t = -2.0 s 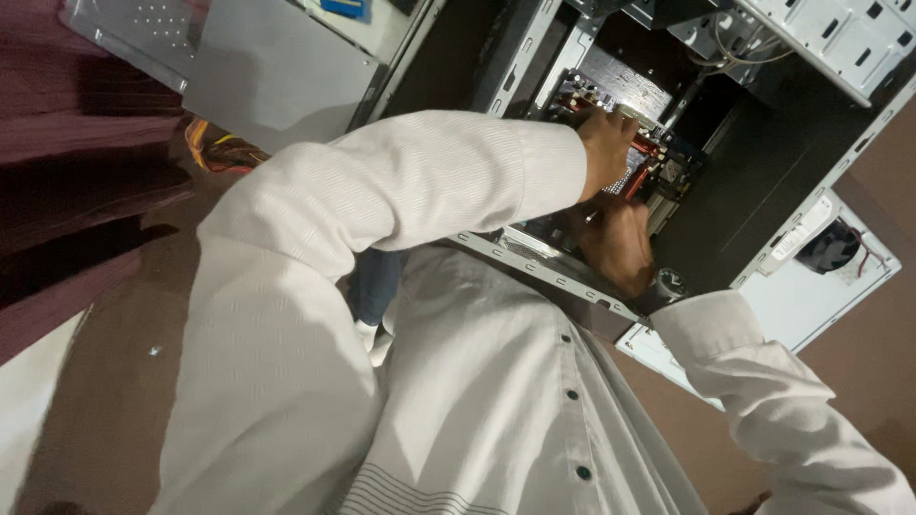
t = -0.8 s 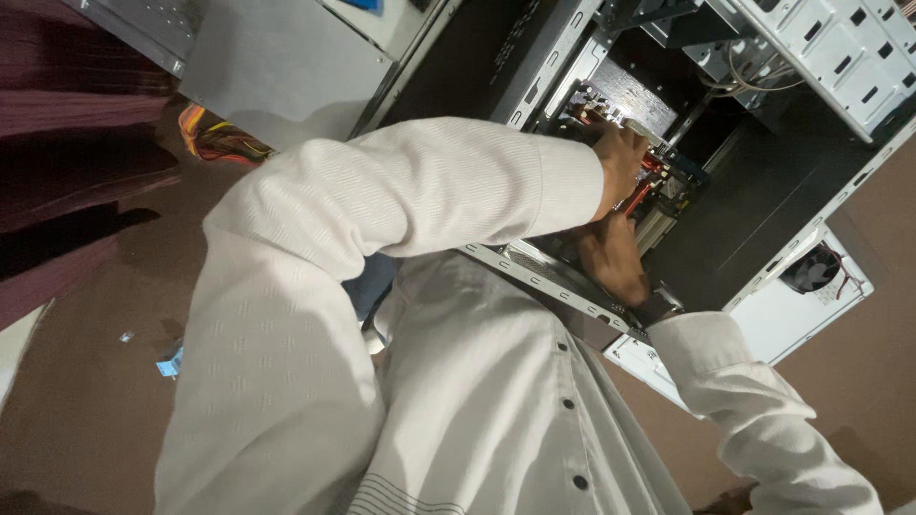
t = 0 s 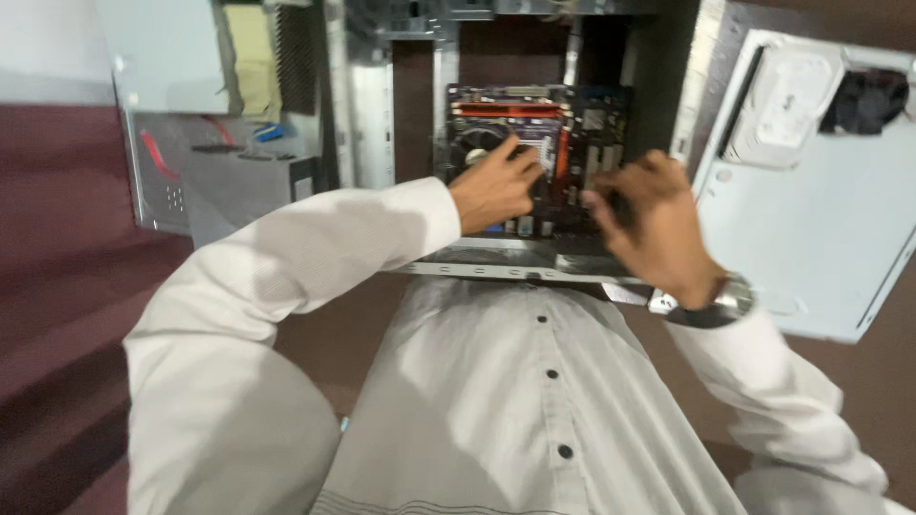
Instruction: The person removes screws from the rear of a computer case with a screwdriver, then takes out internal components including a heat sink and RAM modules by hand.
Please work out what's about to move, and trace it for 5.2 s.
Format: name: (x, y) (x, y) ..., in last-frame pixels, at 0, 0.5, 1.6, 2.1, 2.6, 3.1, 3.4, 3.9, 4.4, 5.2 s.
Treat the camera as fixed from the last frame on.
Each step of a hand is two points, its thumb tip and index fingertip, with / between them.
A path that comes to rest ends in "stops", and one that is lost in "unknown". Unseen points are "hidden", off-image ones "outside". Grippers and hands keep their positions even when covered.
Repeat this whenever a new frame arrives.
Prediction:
left hand: (526, 198)/(521, 196) (515, 221)/(502, 202) (516, 218)/(506, 208) (523, 209)/(515, 209) (513, 197)/(509, 202) (511, 199)/(514, 186) (466, 205)/(483, 113) (462, 196)/(477, 130) (463, 197)/(479, 124) (464, 188)/(483, 124)
right hand: (590, 197)/(596, 184) (587, 198)/(590, 194) (591, 191)/(597, 198) (592, 193)/(597, 199) (593, 193)/(598, 198) (581, 188)/(581, 181) (525, 135)/(525, 129) (502, 143)/(499, 142) (527, 136)/(517, 132) (520, 145)/(516, 137)

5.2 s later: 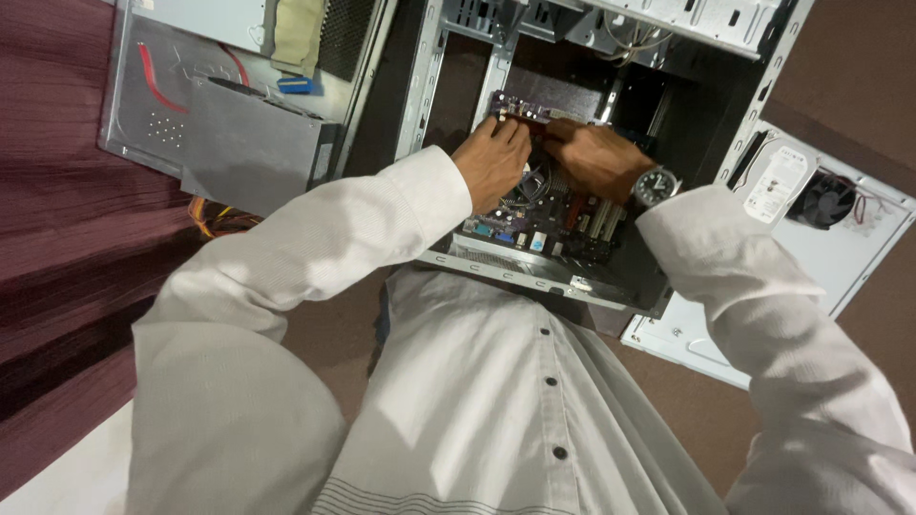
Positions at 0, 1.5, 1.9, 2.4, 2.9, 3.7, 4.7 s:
left hand: (491, 194)/(527, 137) (488, 195)/(530, 141) (489, 195)/(529, 143) (555, 201)/(555, 146) (551, 134)/(546, 142) (536, 161)/(545, 151) (524, 136)/(527, 142)
right hand: (559, 166)/(555, 156) (557, 159)/(548, 153) (561, 160)/(553, 154) (608, 168)/(609, 163) (664, 123)/(661, 133) (667, 124)/(666, 132) (673, 131)/(675, 130)

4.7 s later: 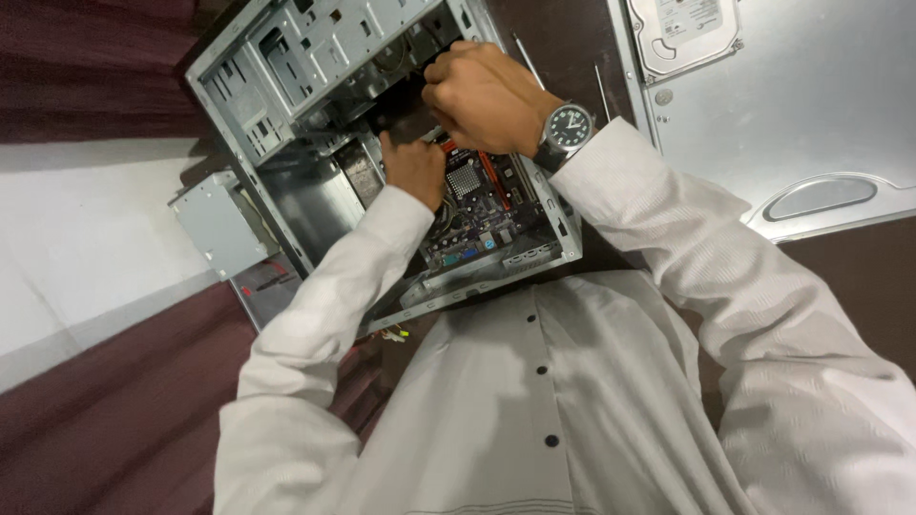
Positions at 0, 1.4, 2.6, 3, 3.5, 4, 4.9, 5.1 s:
left hand: (426, 174)/(434, 174) (442, 185)/(423, 182) (444, 183)/(427, 171) (447, 167)/(451, 175) (426, 179)/(434, 186) (432, 255)/(426, 176) (476, 217)/(477, 213) (495, 205)/(500, 202)
right hand: (443, 116)/(447, 112) (437, 116)/(446, 118) (438, 109)/(454, 120) (445, 118)/(450, 119) (438, 119)/(451, 127) (441, 118)/(444, 121) (385, 192)/(389, 186) (382, 201)/(397, 198)

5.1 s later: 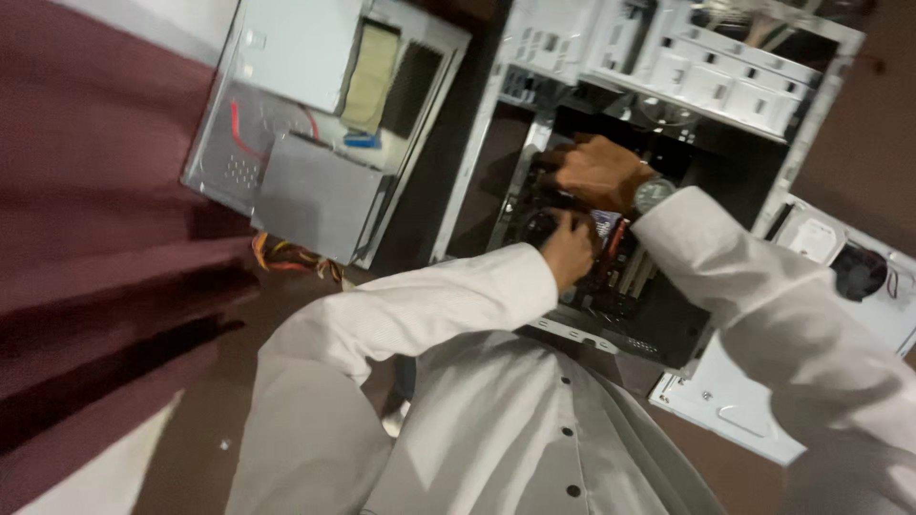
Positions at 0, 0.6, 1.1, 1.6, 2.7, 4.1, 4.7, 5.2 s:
CPU heat sink with black fan: (542, 230) (556, 225) (556, 217) (556, 223) (557, 214) (587, 235) (755, 255) (786, 328)
left hand: (584, 259)/(580, 257) (602, 255)/(592, 249) (607, 245)/(598, 232) (610, 247)/(605, 230) (556, 253)/(558, 240) (590, 233)/(616, 220) (701, 312)/(769, 188) (767, 289)/(787, 277)
right hand: (560, 186)/(574, 196) (556, 192)/(563, 190) (537, 196)/(555, 186) (551, 190)/(564, 190) (542, 169)/(544, 176) (598, 179)/(598, 171) (812, 335)/(803, 182) (842, 316)/(767, 263)

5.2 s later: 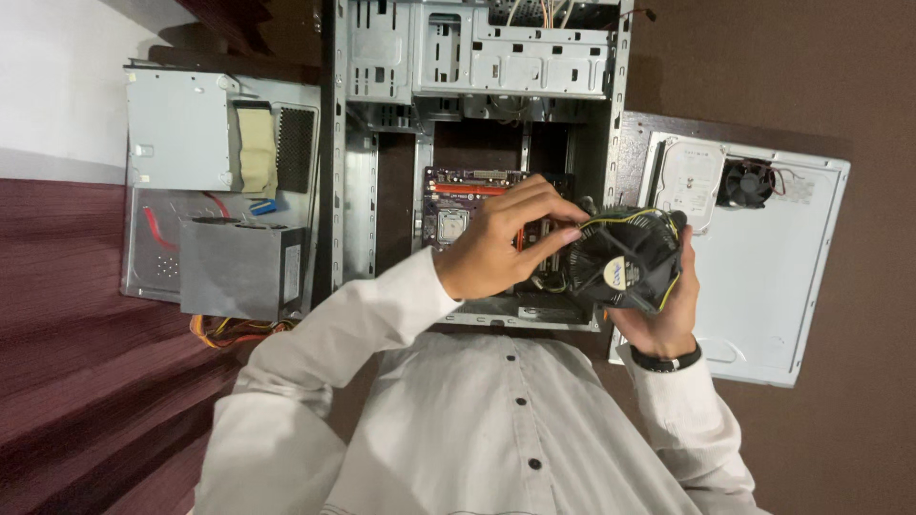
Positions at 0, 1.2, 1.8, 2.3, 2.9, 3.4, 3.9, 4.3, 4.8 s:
CPU heat sink with black fan: (627, 260) (819, 196) (796, 192) (758, 196) stops
left hand: (577, 234)/(588, 219) (555, 277)/(561, 280) (557, 279)/(556, 287) (483, 273)/(484, 261) (438, 257)/(439, 247) (421, 176)/(432, 162) (436, 183)/(432, 141) (432, 184)/(425, 172) (431, 189)/(429, 168)
right hand: (688, 233)/(621, 207) (842, 192)/(849, 197) (835, 191)/(844, 189) (665, 272)/(662, 252) (589, 307)/(604, 279) (539, 185)/(537, 190) (524, 187)/(525, 170) (524, 189)/(515, 168) (523, 194)/(515, 175)

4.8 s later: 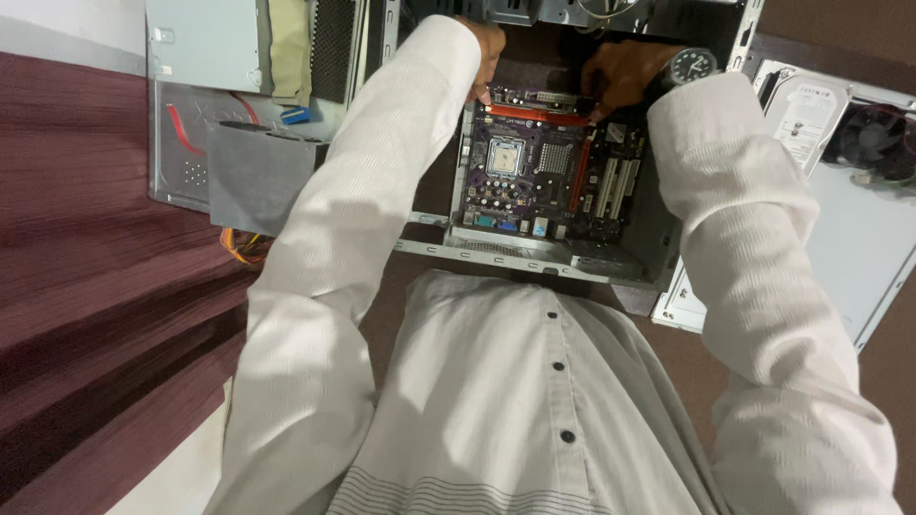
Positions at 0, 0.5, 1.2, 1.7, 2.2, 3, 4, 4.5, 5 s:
green RAM stick: (540, 114) (540, 109) (530, 109) (704, 91) (791, 234) (802, 224) (820, 183) (832, 183) (829, 190)
left hand: (484, 108)/(482, 82) (477, 104)/(487, 78) (462, 95)/(488, 70) (478, 91)/(488, 83) (497, 105)/(484, 86) stops
right hand: (594, 122)/(586, 98) (605, 121)/(593, 98) (564, 128)/(558, 98) (703, 145)/(727, 110) (780, 248)/(795, 240) (811, 237)/(815, 230) (833, 204)/(807, 185) (831, 192)/(824, 172) (804, 206)/(818, 178)

